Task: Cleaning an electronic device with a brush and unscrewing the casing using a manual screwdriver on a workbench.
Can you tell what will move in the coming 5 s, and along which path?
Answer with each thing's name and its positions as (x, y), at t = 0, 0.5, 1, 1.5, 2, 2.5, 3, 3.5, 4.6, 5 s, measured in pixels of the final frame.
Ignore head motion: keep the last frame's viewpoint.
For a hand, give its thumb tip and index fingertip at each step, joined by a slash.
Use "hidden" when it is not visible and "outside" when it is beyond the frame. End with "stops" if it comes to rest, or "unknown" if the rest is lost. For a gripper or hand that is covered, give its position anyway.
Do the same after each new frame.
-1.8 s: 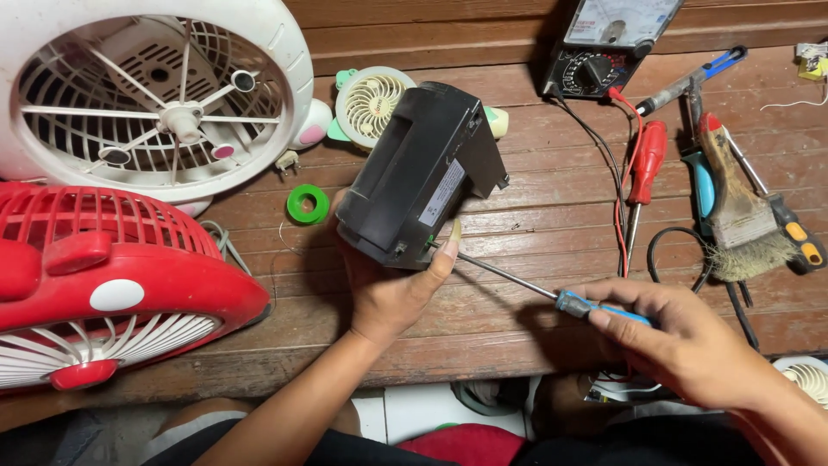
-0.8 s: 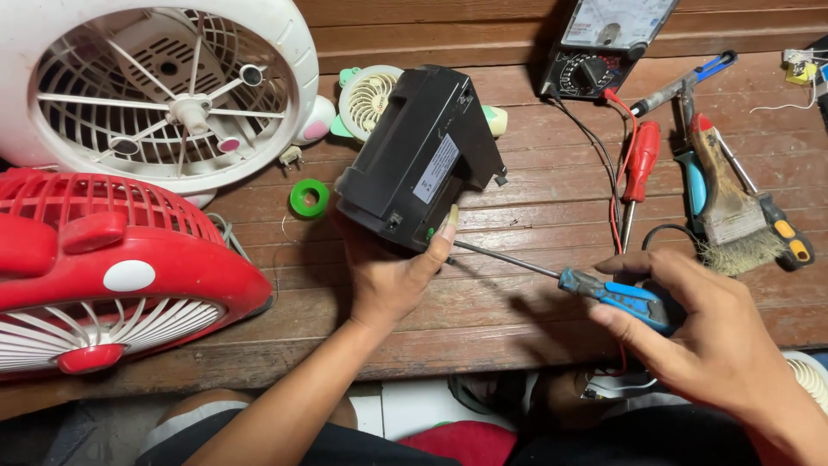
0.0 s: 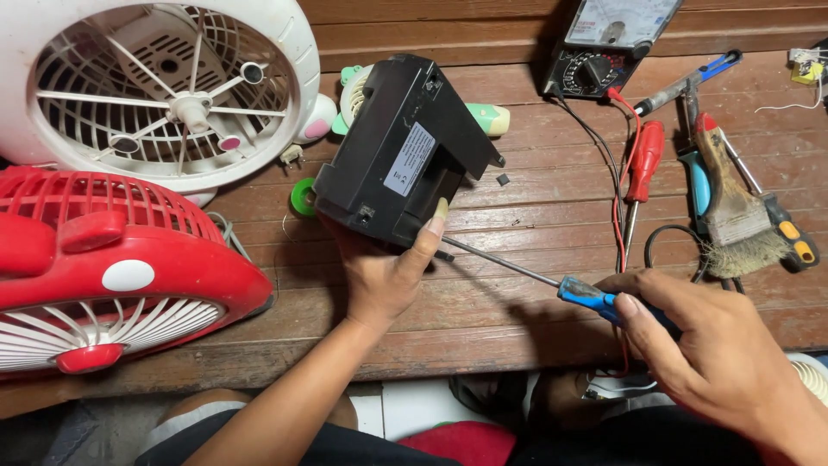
black plastic device casing: (401, 153) (394, 151) (390, 148) (387, 146) (391, 144) (394, 147) (391, 147) (386, 148) (403, 164) (413, 167)
blue-handled screwdriver: (574, 290) (572, 283) (569, 286) (571, 282) (570, 285) (574, 283) (574, 278) (573, 285) (610, 217) (610, 215)
left hand: (441, 220)/(369, 177) (434, 223)/(418, 197) (433, 215)/(372, 175) (429, 215)/(392, 181) (427, 214)/(348, 172) (433, 212)/(383, 176) (429, 215)/(394, 181) (427, 210)/(367, 163) (415, 223)/(378, 174) (421, 219)/(379, 172)
right hand: (617, 316)/(613, 280) (604, 327)/(607, 281) (599, 324)/(613, 293) (617, 314)/(620, 294) (604, 322)/(617, 284) (612, 310)/(613, 290) (599, 321)/(606, 273) (592, 323)/(596, 286) (603, 239)/(638, 228) (532, 258)/(543, 242)

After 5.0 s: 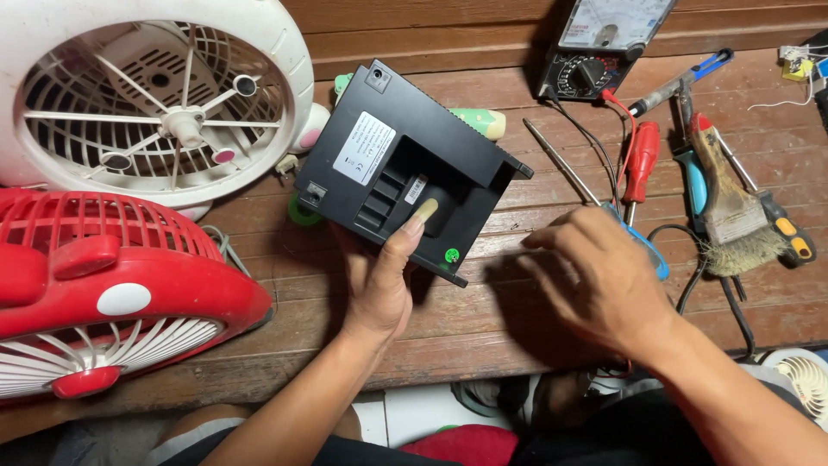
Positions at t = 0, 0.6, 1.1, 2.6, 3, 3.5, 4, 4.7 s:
black plastic device casing: (406, 171) (421, 178) (394, 167) (405, 184) (461, 227) (468, 189) (459, 173) (410, 150)
blue-handled screwdriver: (608, 214) (608, 214) (608, 214) (658, 182) (560, 192) (577, 181) (564, 200) (595, 230)
left hand: (416, 224)/(372, 177) (432, 228)/(380, 174) (416, 221)/(352, 172) (372, 198)/(357, 150) (436, 230)/(423, 191) (400, 268)/(368, 146) (471, 252)/(412, 180) (375, 193)/(367, 157)
right hand: (528, 259)/(538, 242) (472, 270)/(471, 268) (504, 238)/(505, 223) (604, 224)/(625, 227) (492, 253)/(530, 218) (514, 212)/(542, 218) (500, 218)/(527, 231) (607, 275)/(623, 231)

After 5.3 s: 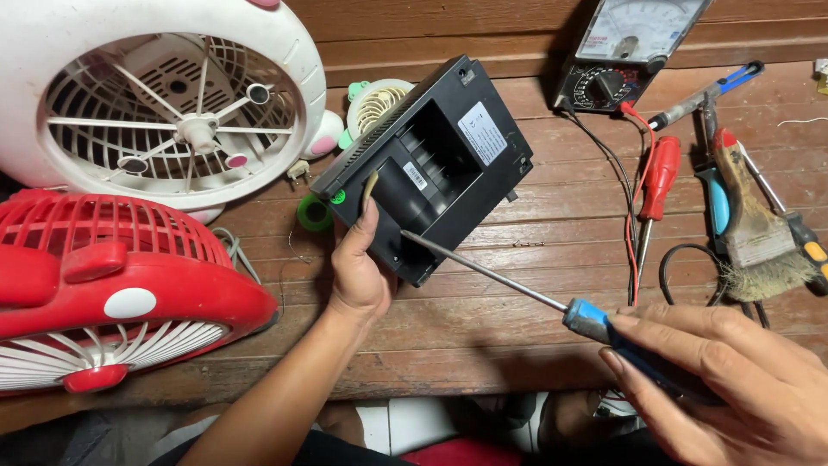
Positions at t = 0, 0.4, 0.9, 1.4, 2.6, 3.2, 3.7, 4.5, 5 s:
black plastic device casing: (424, 171) (428, 171) (430, 171) (434, 172) (435, 175) (436, 174) (442, 172) (444, 177) (436, 168)
blue-handled screwdriver: (582, 317) (569, 324) (563, 324) (567, 326) (570, 329) (570, 326) (562, 334) (572, 321) (566, 313)
left hand: (369, 202)/(374, 169) (372, 202)/(375, 172) (376, 203)/(381, 171) (386, 206)/(388, 174) (403, 212)/(374, 176) (408, 216)/(367, 176) (428, 230)/(346, 194) (435, 231)/(351, 192) (431, 223)/(344, 185)
right hand: (607, 355)/(620, 314) (590, 361)/(596, 321) (581, 356)/(589, 318) (589, 359)/(591, 321) (597, 359)/(602, 322) (617, 344)/(590, 332) (589, 357)/(559, 331) (621, 326)/(626, 355) (609, 320)/(634, 347)

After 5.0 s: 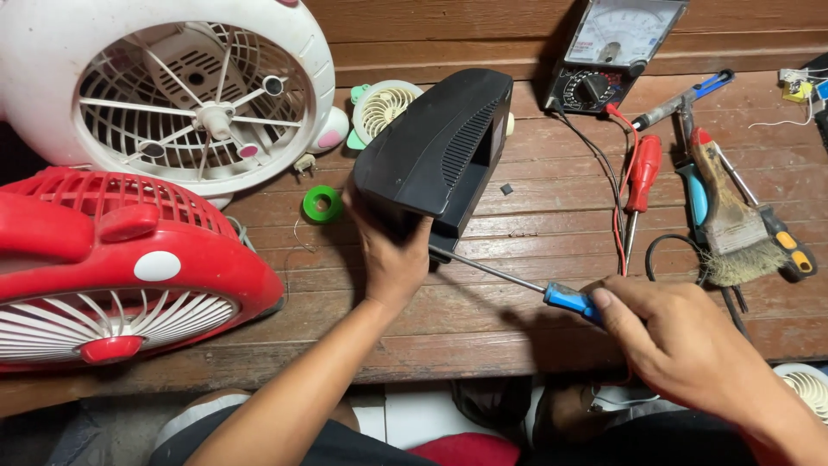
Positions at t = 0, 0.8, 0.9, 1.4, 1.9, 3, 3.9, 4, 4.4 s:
left hand: (431, 212)/(349, 177) (419, 214)/(360, 166) (417, 212)/(359, 167) (417, 211)/(362, 169) (419, 211)/(363, 169) (415, 209)/(360, 167) stops
right hand: (600, 299)/(623, 325) (593, 317)/(590, 308) (581, 329)/(585, 295) (587, 315)/(610, 318) (590, 298)/(598, 300) (574, 314)/(598, 287) (568, 306)/(591, 305) stops

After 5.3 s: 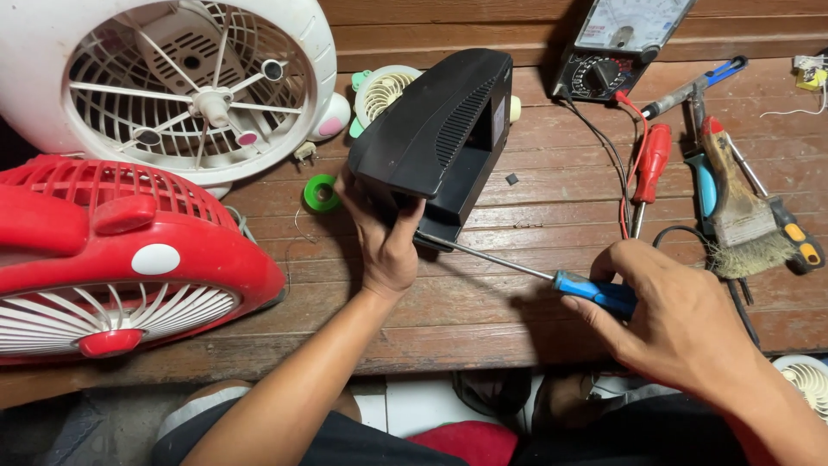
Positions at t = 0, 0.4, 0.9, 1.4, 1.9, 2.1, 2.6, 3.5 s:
blue-handled screwdriver: (568, 282) (571, 282) (662, 235) (633, 212) (659, 210) (669, 214) (679, 212) (675, 210)
left hand: (419, 199)/(363, 156) (418, 198)/(363, 156) (413, 196)/(363, 160) (413, 195)/(362, 159) (411, 193)/(363, 160) (412, 193)/(363, 160) (415, 192)/(361, 158) (449, 206)/(374, 174)
right hand: (572, 307)/(602, 284) (574, 306)/(607, 283) (660, 257)/(691, 257) (629, 216)/(659, 222) (653, 216)/(676, 228) (664, 217)/(685, 232) (665, 212)/(699, 216) (451, 261)/(453, 255)

